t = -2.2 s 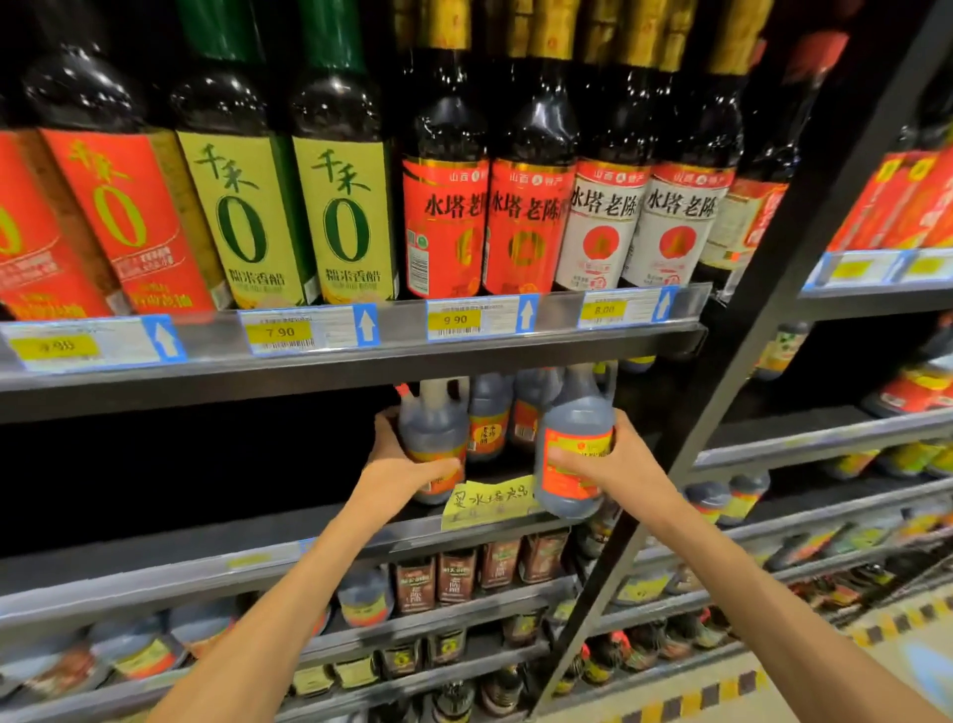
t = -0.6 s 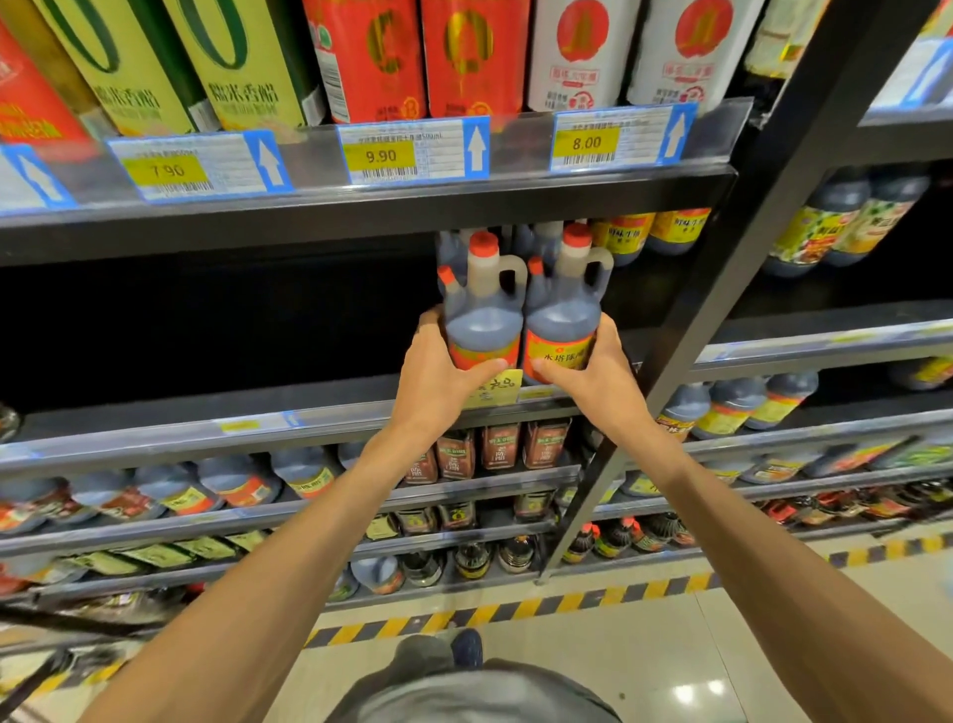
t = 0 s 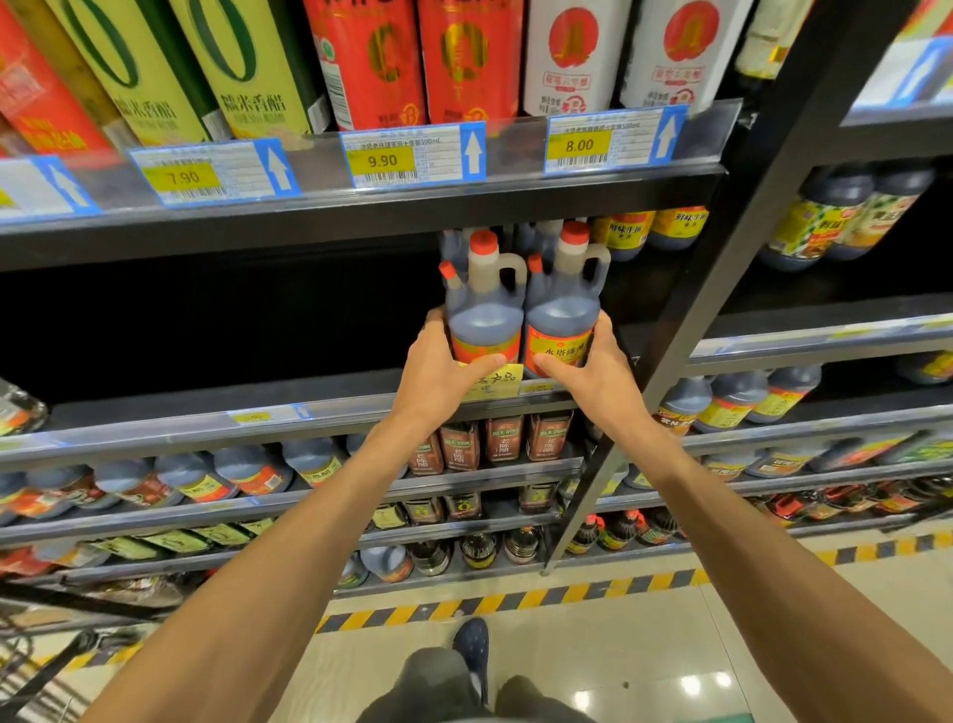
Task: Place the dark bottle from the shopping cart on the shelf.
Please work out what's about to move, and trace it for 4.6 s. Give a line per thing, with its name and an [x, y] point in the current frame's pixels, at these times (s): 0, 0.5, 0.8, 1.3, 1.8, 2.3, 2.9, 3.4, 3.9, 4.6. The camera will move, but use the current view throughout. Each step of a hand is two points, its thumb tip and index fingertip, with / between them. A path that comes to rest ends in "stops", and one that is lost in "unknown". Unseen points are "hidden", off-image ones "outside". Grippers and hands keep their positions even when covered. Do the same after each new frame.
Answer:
left hand: [508, 357]/[463, 312] [466, 383]/[418, 324] [328, 492]/[287, 425] outside outside outside outside outside outside outside
right hand: [536, 357]/[575, 307] [514, 399]/[572, 330] [392, 484]/[436, 405] outside outside outside outside outside outside outside

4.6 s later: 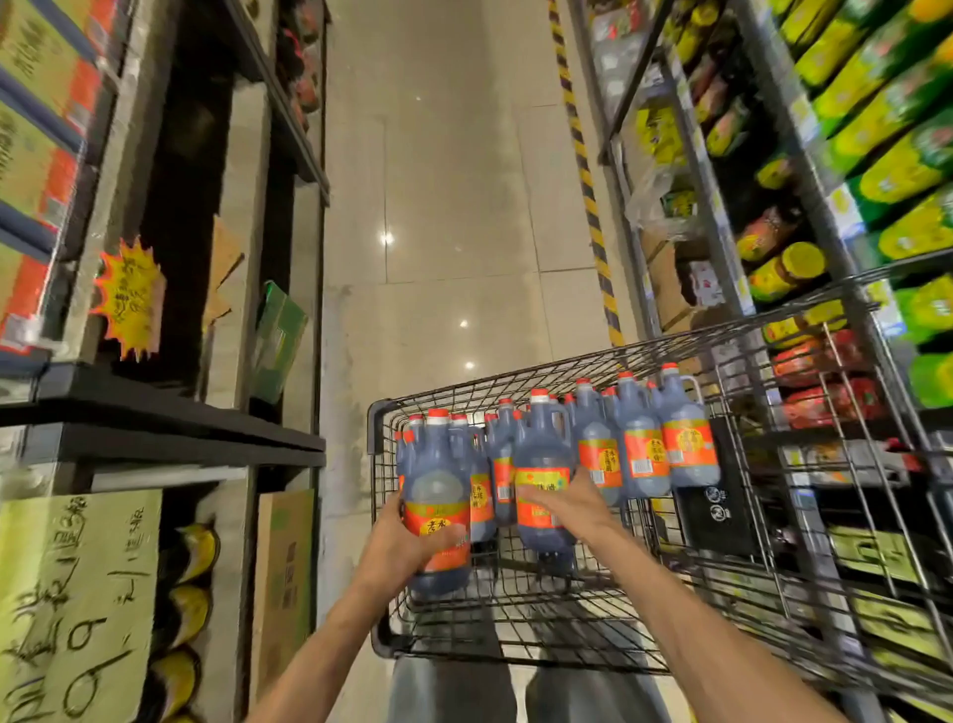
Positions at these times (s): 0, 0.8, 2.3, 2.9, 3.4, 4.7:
dark vinegar jug with red cap: [436, 507] [892, 689] hidden hidden hidden hidden
dark vinegar jug with red cap: [543, 477] outside hidden hidden hidden hidden
left hand: [471, 538]/[432, 496] outside/[864, 644] unknown
right hand: [519, 496]/[542, 478] outside unknown

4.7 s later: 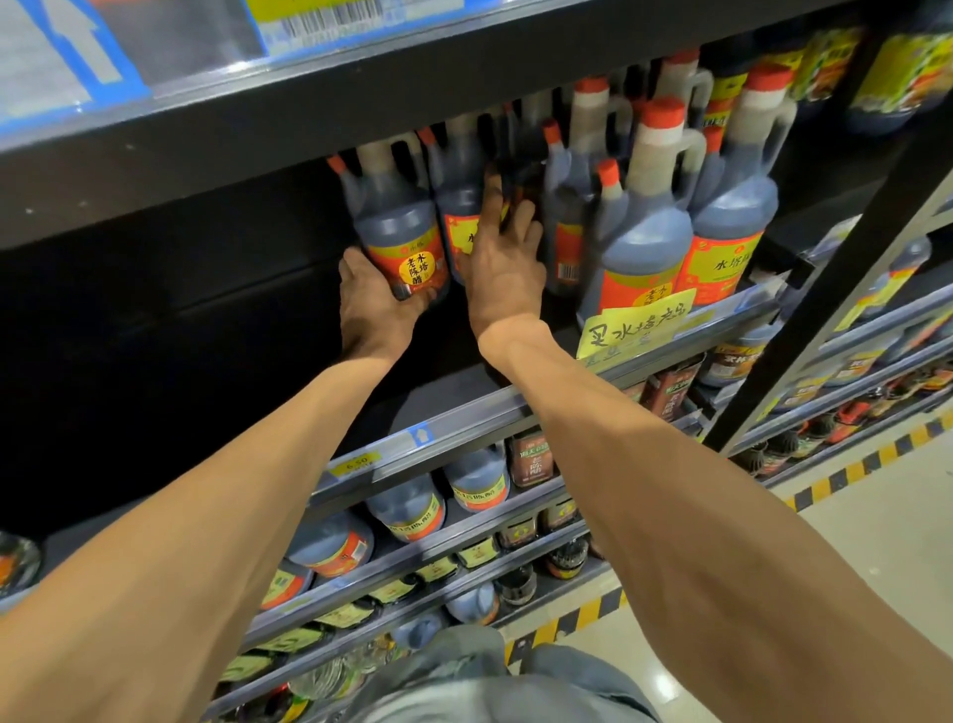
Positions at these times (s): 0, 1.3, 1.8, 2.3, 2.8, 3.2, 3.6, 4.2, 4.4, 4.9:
dark vinegar jug with red cap: [399, 231] [416, 257] stops
dark vinegar jug with red cap: [469, 209] [476, 235] stops
left hand: [429, 293]/[376, 259] [111, 620]/outside outside outside outside outside outside outside outside outside
right hand: [483, 258]/[502, 178] [236, 552]/[193, 439] outside outside outside outside outside outside outside outside

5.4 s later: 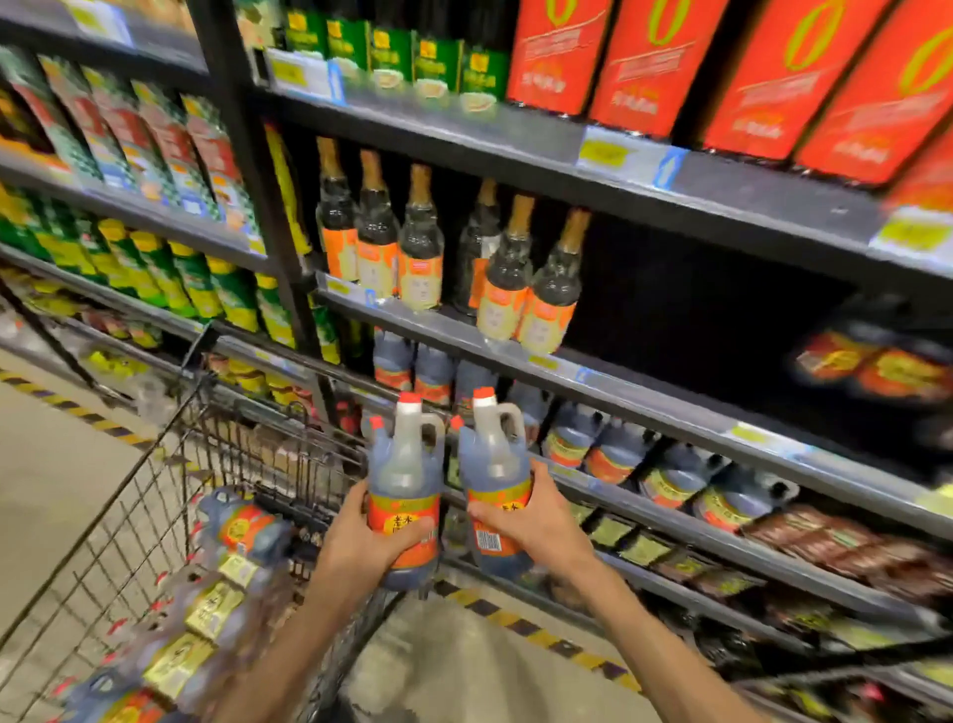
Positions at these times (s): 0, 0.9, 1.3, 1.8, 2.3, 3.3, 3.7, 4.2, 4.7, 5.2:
dark vinegar jug with red cap: [404, 495] [870, 409] [877, 371] [877, 365] [874, 365] [898, 372] [898, 373] [907, 375] [919, 391] hidden
dark vinegar jug with red cap: [496, 486] outside outside outside [948, 392] outside outside outside outside hidden
left hand: [434, 528]/[392, 485] [889, 437]/[837, 399] [877, 414]/[846, 362] [880, 405]/[838, 351] [866, 407]/[824, 347] [882, 420]/[843, 362] [877, 418]/[840, 358] [875, 420]/[837, 344] [725, 473]/[704, 408] [430, 656]/[365, 617]
right hand: [478, 516]/[502, 484] [938, 518]/outside outside [910, 409]/outside [883, 425]/[910, 434] [911, 439]/outside [924, 442]/outside [889, 446]/outside [754, 491]/[784, 424] [482, 612]/[455, 515]

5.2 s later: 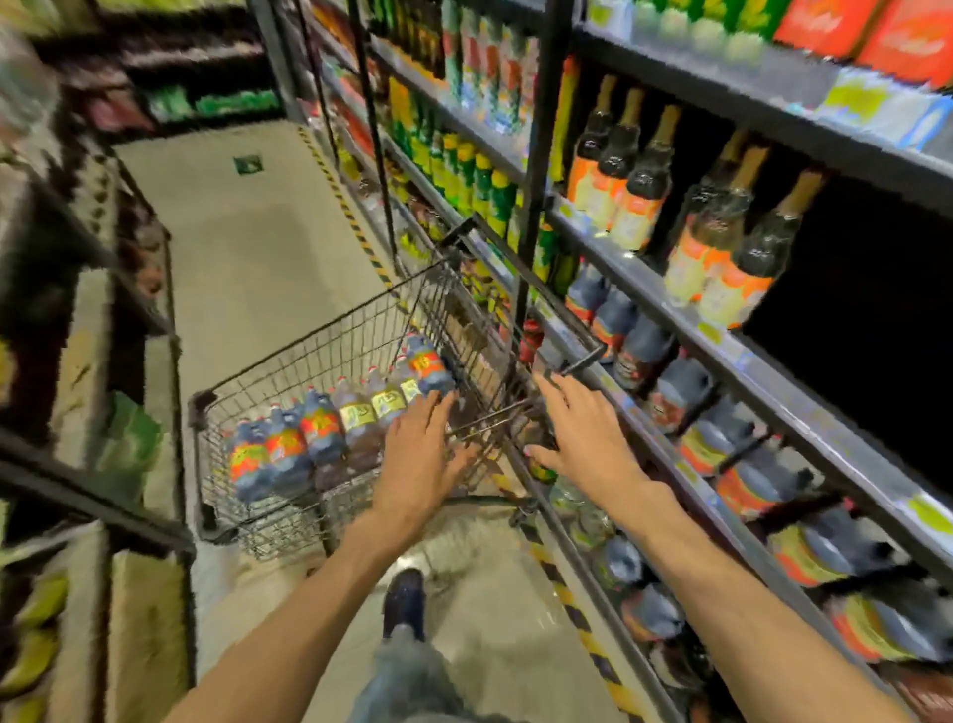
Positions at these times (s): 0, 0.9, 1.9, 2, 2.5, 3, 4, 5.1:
dark vinegar jug with red cap: [286, 452] [286, 452] [282, 452] [282, 453] [291, 454] [305, 418] [513, 329] outside
dark vinegar jug with red cap: [427, 368] [427, 368] [424, 365] [427, 367] [427, 374] [397, 378] [584, 357] outside
left hand: [472, 447]/[449, 398] [292, 429]/[263, 434] [292, 430]/[267, 457] [293, 428]/[275, 458] [306, 431]/[296, 450] [310, 412]/[294, 408] [497, 347]/[497, 311] outside
right hand: [520, 448]/[540, 374] [334, 407]/[341, 371] [411, 362]/[436, 363] [416, 362]/[442, 363] [398, 371]/[437, 372] [377, 376]/[389, 381] [536, 348]/[593, 350] outside

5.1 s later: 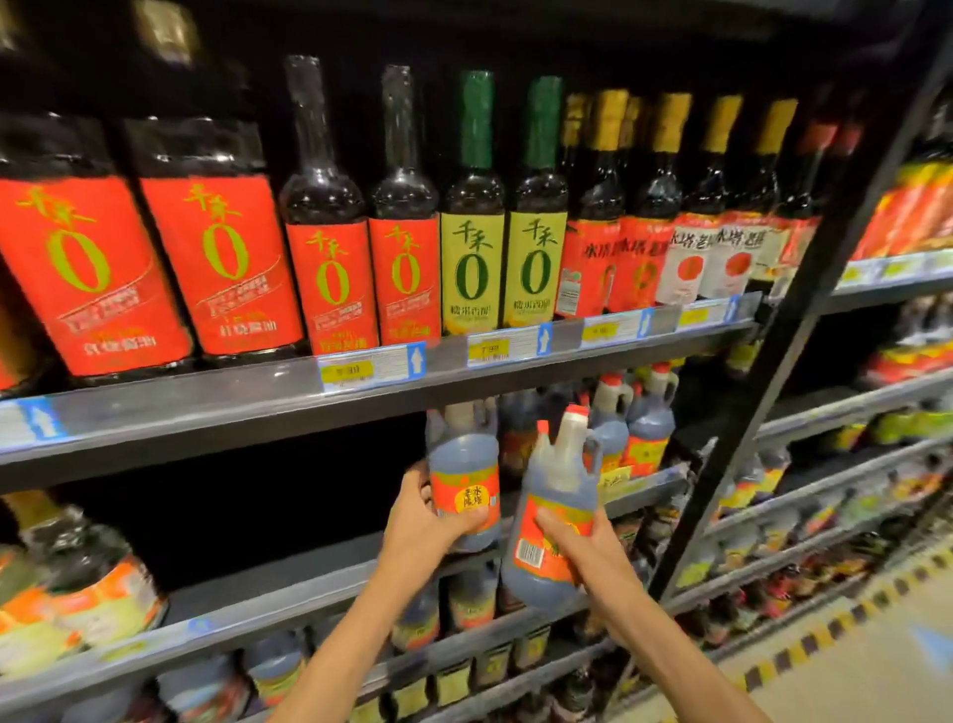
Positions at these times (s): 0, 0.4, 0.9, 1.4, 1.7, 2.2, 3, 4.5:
dark vinegar jug with red cap: [463, 474] [475, 459] [468, 467] [471, 465] [473, 466] [477, 463] [483, 462] hidden
dark vinegar jug with red cap: [552, 514] [554, 471] [549, 450] [541, 452] [540, 448] [542, 446] [544, 446] hidden
left hand: [492, 519]/[446, 472] [495, 497]/[477, 479] [488, 509]/[461, 480] [495, 505]/[459, 491] [495, 505]/[458, 487] [502, 501]/[455, 481] [508, 504]/[468, 484] outside
right hand: [531, 515]/[552, 487] [539, 486]/[561, 444] [530, 463]/[551, 424] [523, 475]/[555, 425] [531, 470]/[572, 421] [538, 466]/[566, 427] [536, 471]/[570, 426] outside

